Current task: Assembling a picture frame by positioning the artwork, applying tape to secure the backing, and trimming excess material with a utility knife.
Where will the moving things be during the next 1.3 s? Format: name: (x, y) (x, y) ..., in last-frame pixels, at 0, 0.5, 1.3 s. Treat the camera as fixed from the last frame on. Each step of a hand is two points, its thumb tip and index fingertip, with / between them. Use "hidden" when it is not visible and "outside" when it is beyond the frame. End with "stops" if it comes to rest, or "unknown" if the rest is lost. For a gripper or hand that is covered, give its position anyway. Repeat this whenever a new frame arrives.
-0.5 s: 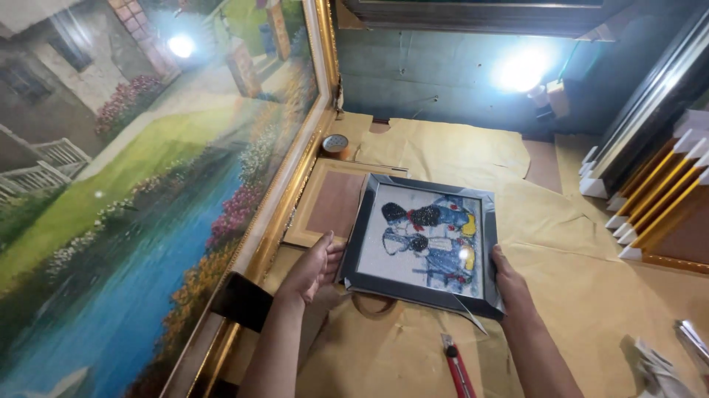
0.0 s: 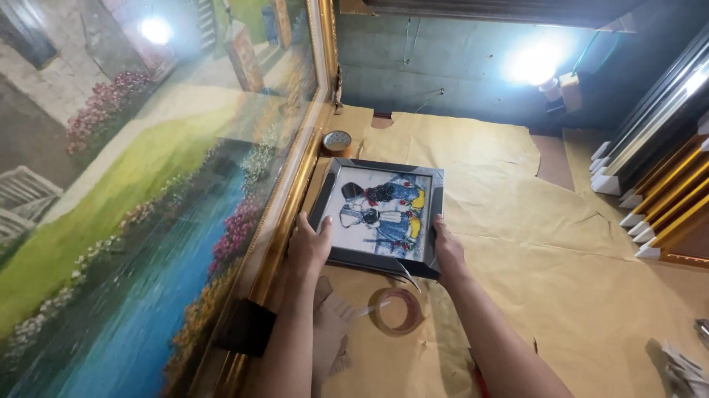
black-framed cross-stitch picture: (377, 216) (357, 203) (362, 216)
left hand: (328, 216)/(305, 213) (350, 233)/(334, 217) (416, 319)/(406, 292)
right hand: (429, 214)/(422, 230) (406, 206)/(404, 218) (519, 280)/(505, 281)

